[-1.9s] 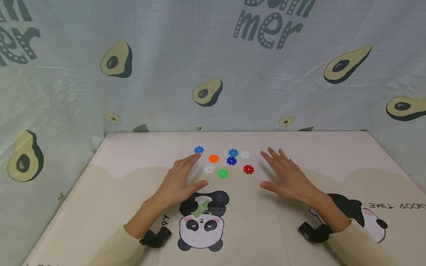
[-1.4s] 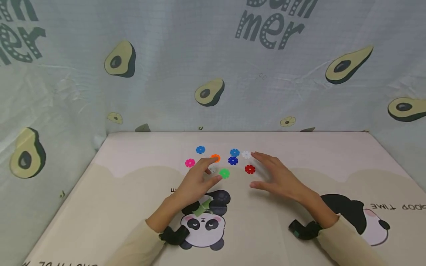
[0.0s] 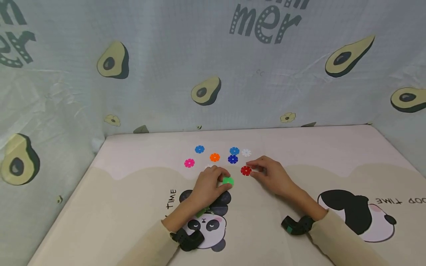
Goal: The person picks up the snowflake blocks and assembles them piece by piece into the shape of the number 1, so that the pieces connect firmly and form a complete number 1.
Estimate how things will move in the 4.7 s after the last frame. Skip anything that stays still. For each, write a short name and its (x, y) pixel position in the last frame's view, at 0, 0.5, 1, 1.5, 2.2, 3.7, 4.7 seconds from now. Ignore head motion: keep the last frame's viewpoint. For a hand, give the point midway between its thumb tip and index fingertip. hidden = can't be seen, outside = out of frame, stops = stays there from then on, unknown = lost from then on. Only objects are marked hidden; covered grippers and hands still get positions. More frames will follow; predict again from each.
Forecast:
red snowflake block: (246, 171) (246, 171) (246, 171) (245, 172) (238, 180) (238, 186) (238, 189)
left hand: (228, 181) (227, 183) (225, 182) (220, 179) (221, 182) (224, 190) (224, 194)
right hand: (246, 169) (243, 172) (243, 172) (241, 171) (234, 178) (234, 183) (234, 186)

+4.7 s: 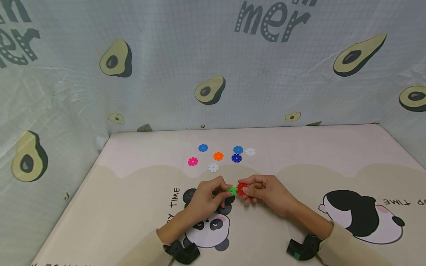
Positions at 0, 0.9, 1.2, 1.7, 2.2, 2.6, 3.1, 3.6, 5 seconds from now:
right hand: (238, 186) (238, 187) (238, 187) (238, 188) (237, 190) (237, 191) (238, 189) (240, 184) (246, 173)

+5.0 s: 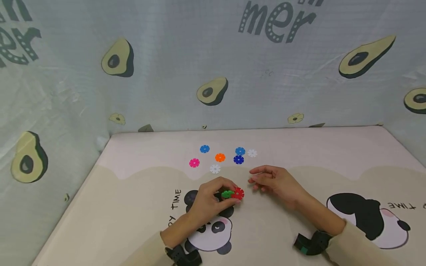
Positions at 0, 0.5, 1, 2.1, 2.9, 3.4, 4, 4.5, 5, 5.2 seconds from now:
white snowflake block: (252, 153) (252, 153) (252, 153) (253, 153) (253, 155) (253, 162) (252, 174) (250, 183) (248, 189) (248, 189)
right hand: (249, 175) (253, 152) (251, 149) (250, 153) (251, 154) (250, 160) (249, 172) (247, 182) (244, 187) (244, 187)

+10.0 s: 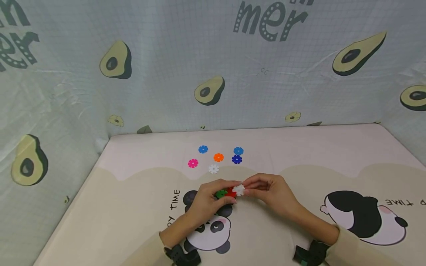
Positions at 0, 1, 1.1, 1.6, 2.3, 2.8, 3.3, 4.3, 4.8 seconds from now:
dark blue snowflake block: (237, 159) (237, 159) (237, 159) (237, 159) (237, 159) (237, 159) (236, 159) (241, 155) (246, 158)
right hand: (240, 189) (242, 188) (242, 188) (247, 179) (241, 158) (234, 160) (234, 159) (238, 155) (243, 157)

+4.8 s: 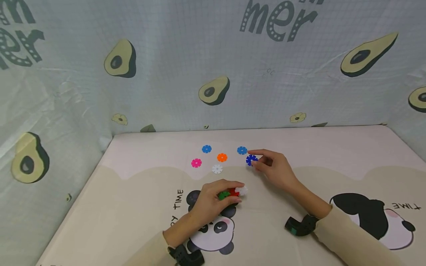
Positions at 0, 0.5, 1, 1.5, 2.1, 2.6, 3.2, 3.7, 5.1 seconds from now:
dark blue snowflake block: (252, 160) (254, 170) (256, 179) (252, 184) (251, 187) (251, 188) (251, 191) (250, 192) (247, 190)
right hand: (248, 159) (250, 169) (251, 176) (248, 181) (247, 183) (246, 186) (246, 191) (246, 191) (246, 186)

